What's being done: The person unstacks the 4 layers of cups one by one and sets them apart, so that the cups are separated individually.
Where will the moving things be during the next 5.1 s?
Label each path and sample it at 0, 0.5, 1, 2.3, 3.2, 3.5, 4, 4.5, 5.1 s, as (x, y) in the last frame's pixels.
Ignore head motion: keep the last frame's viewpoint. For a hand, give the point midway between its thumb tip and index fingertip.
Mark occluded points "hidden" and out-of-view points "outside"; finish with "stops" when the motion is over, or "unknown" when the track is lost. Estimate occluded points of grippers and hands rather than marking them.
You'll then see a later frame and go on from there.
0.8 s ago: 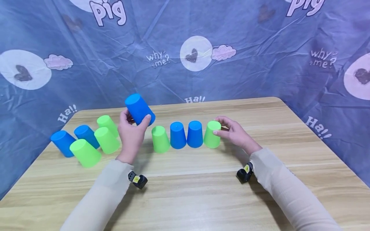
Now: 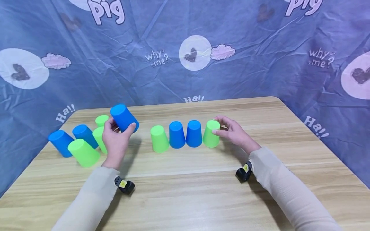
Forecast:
blue plastic cup: (124, 119) (125, 126) (126, 129) stops
left hand: (127, 120) (127, 128) (126, 132) (128, 135) (136, 118) (146, 120) (160, 125) (162, 129) (161, 129)

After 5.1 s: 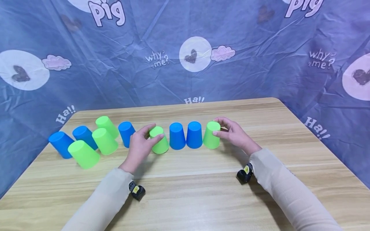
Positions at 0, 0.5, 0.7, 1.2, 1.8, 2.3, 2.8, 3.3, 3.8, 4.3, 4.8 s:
green plastic cup: (159, 140) (152, 139) (147, 140) (135, 143) (121, 148) (115, 152) stops
left hand: (162, 130) (154, 128) (149, 129) (136, 131) (121, 137) (114, 139) (113, 140) (112, 138) (124, 129) (147, 128) (163, 125)

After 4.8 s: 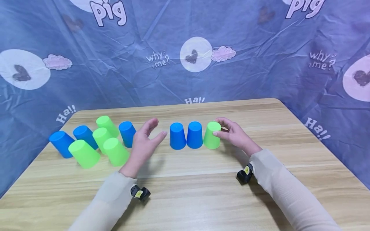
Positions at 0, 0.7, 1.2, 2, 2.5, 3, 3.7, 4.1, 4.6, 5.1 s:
blue plastic cup: (177, 136) (177, 136) (178, 135) (177, 136) (173, 133) (160, 126) (133, 122) (107, 124) (78, 132) (46, 141)
left hand: (164, 125) (179, 125) (181, 125) (181, 125) (176, 121) (160, 115) (129, 110) (101, 110) (67, 118) (29, 129)

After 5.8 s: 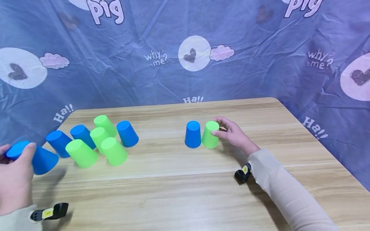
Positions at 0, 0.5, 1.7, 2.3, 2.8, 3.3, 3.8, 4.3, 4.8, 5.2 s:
blue plastic cup: (35, 158) (49, 164) (46, 168) stops
left hand: (13, 147) (29, 154) (33, 143) (89, 126) (136, 128) (169, 127) (189, 126) (195, 125) (197, 126) (198, 127)

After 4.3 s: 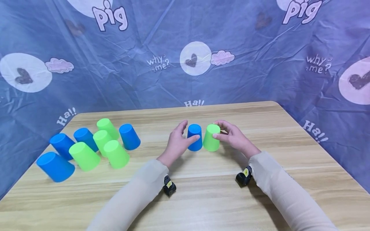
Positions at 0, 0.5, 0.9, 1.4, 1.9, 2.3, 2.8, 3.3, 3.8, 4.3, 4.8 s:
blue plastic cup: (195, 137) (195, 137) (195, 138) (192, 139) (180, 139) (160, 132) (113, 127) (83, 138) (79, 154) (89, 164) (93, 167)
left hand: (196, 128) (199, 129) (199, 130) (197, 130) (184, 130) (160, 123) (110, 115) (75, 127) (68, 144) (81, 157) (87, 160)

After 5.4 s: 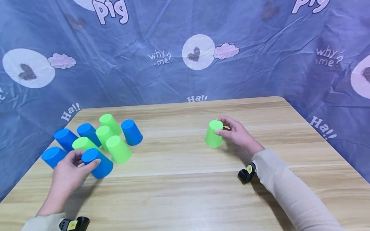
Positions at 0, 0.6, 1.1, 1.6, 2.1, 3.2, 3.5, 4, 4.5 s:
green plastic cup: (214, 133) (214, 134) (210, 132) (194, 130) (175, 131) (141, 140) (138, 141) stops
right hand: (219, 127) (219, 127) (215, 125) (198, 122) (178, 122) (138, 132) (135, 133) (135, 134) (135, 137)

